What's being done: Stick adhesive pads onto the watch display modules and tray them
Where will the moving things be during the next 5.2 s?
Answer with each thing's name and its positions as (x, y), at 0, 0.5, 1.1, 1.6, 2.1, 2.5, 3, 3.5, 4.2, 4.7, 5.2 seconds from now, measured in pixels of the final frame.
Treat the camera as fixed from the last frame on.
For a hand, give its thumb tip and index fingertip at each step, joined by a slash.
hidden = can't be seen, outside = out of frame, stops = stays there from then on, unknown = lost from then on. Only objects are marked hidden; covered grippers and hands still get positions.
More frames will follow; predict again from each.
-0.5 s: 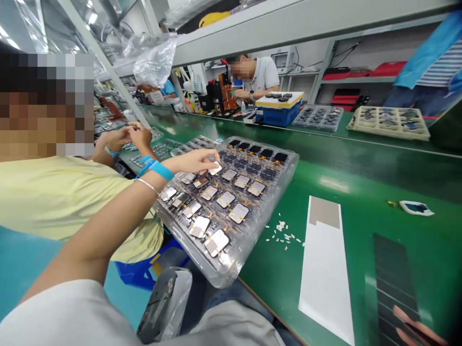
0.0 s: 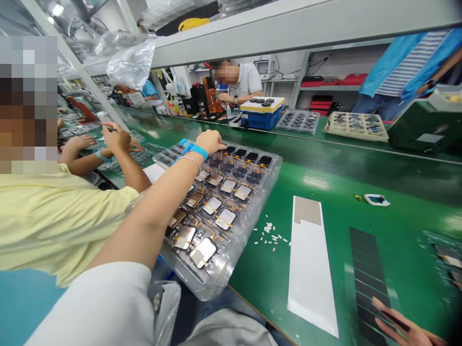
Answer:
black tweezers with taped handle: hidden hidden (338, 325) (341, 285) (337, 260) (341, 267) (335, 268) (337, 217) (335, 216) (334, 216) (376, 235)
watch display module: (220, 147) (236, 157) (309, 274) (301, 270) (295, 262) (296, 263) (297, 262) (307, 272) (306, 272) (307, 273) (300, 257)
small beige adhesive pad: (297, 221) (297, 221) (297, 221) (297, 221) (297, 221) (297, 221) (297, 221) (297, 221) (297, 221) (299, 221) (317, 232)
left hand: (225, 145)/(222, 144) (233, 162)/(240, 158) (315, 278)/(318, 284) (309, 274)/(310, 278) (302, 266)/(296, 266) (300, 266)/(296, 265) (301, 265)/(296, 264) (310, 279)/(314, 272) (310, 279)/(316, 273) (312, 280)/(317, 273) (303, 261)/(305, 262)

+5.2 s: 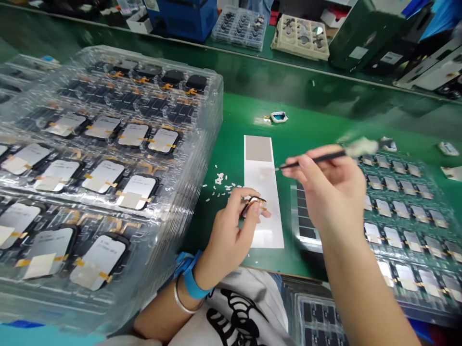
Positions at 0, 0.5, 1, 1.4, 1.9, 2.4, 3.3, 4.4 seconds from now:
black tweezers with taped handle: (331, 157) (329, 223) (325, 221) (325, 222) (368, 241) (381, 243) (391, 247) (369, 257)
watch display module: (253, 204) (257, 210) (257, 210) (257, 210) (252, 211) (306, 241) (294, 234) (278, 214)
small beige adhesive pad: (270, 170) (261, 210) (261, 210) (261, 211) (254, 208) hidden hidden hidden
black adhesive strip: hidden hidden hidden hidden (313, 220) (314, 233) (311, 235) (285, 217)
left hand: (257, 205)/(259, 204) (257, 202)/(261, 204) (256, 202)/(260, 204) (257, 201)/(258, 204) (266, 208)/(252, 207) (309, 244)/(312, 243) (299, 240)/(305, 240) (279, 220)/(288, 194)
right hand: (294, 159)/(302, 160) (295, 210)/(305, 215) (293, 209)/(304, 214) (293, 209)/(303, 214) (328, 219)/(345, 227) (344, 233)/(350, 235) (353, 234)/(362, 237) (310, 228)/(332, 235)

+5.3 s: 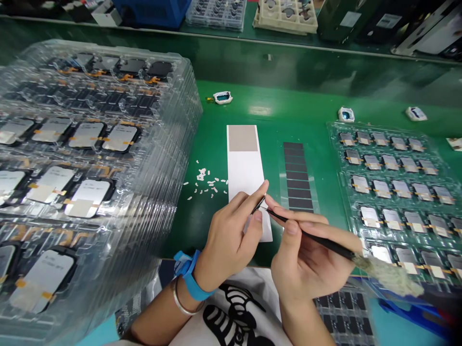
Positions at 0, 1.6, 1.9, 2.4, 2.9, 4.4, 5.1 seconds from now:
black tweezers with taped handle: (345, 253) hidden hidden hidden (323, 226) (278, 210) (250, 235)
watch display module: (258, 205) outside outside stops
watch display module: (79, 62) (79, 62) (79, 62) (80, 58) hidden (231, 215) (214, 207)
left hand: (258, 210)/(269, 182) outside outside (88, 65)/(80, 51) (99, 217)/(144, 207) (240, 211)/(242, 213) (226, 203)/(229, 201)

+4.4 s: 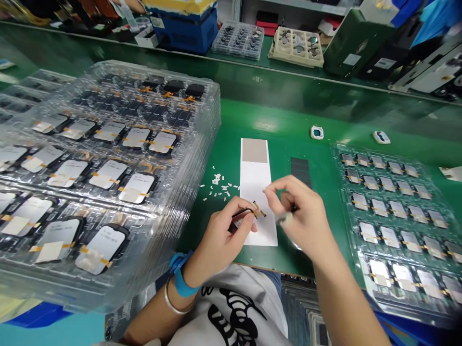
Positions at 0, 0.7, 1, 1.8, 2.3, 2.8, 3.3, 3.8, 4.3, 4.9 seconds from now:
black tweezers with taped handle: (287, 215) (262, 234) (255, 231) (273, 190) (272, 202) (275, 206) (296, 164) (298, 148) (299, 150) (308, 144)
watch display module: (244, 217) (230, 207) (232, 208) (231, 207) (234, 210) (236, 210) (246, 211) (256, 217) (257, 218) (255, 212)
left hand: (252, 214)/(254, 216) (241, 205)/(244, 204) (242, 207)/(244, 206) (238, 206)/(235, 208) (239, 209)/(238, 207) (241, 208)/(239, 207) (249, 212)/(249, 210) (259, 221)/(264, 216) (259, 222)/(265, 216) (259, 215)/(262, 213)
right hand: (264, 194)/(262, 199) (253, 206)/(244, 201) (252, 201)/(244, 200) (242, 204)/(244, 213) (245, 203)/(243, 211) (245, 205)/(245, 213) (280, 161)/(266, 177) (274, 150)/(283, 150) (274, 150)/(282, 152) (285, 147)/(290, 149)

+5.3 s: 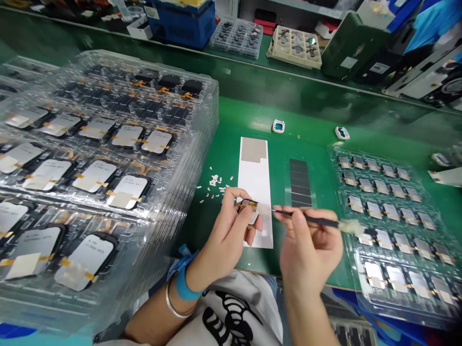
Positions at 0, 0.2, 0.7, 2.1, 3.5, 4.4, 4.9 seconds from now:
black tweezers with taped handle: (325, 223) (315, 229) (314, 229) (369, 248) (407, 291) (372, 282) (368, 278)
watch display module: (248, 207) (253, 210) (254, 211) (303, 238) (278, 229) (281, 220) (281, 219)
black adhesive strip: hidden hidden hidden (310, 236) (300, 237) (286, 225) (285, 223)
left hand: (251, 202)/(251, 206) (251, 202)/(254, 204) (251, 202)/(254, 205) (307, 241)/(307, 246) (290, 232)/(303, 231) (288, 229)/(297, 197) (286, 226)/(295, 197)
right hand: (295, 210)/(305, 212) (284, 215)/(297, 219) (284, 214)/(296, 219) (333, 239)/(341, 240) (344, 256)/(379, 271) (312, 243)/(342, 255) (309, 240)/(339, 252)

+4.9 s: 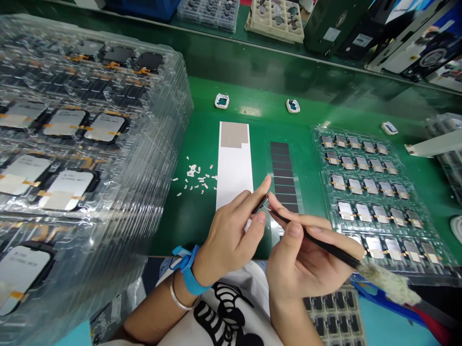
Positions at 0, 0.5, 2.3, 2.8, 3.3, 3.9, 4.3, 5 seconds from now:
black tweezers with taped handle: (341, 254) (338, 253) hidden (308, 215) (319, 220) (261, 262) (246, 249) (241, 234)
watch display module: (261, 204) (259, 203) (37, 70) (52, 78) stops
watch display module: (87, 50) (87, 50) (87, 50) (98, 56) outside (221, 219) (220, 212) (210, 205)
left hand: (264, 211)/(274, 180) (262, 209)/(270, 175) (40, 57)/(52, 59) (100, 47)/(86, 46) (39, 22)/outside (232, 218)/(233, 222) (229, 210)/(232, 213) (219, 202)/(221, 202)

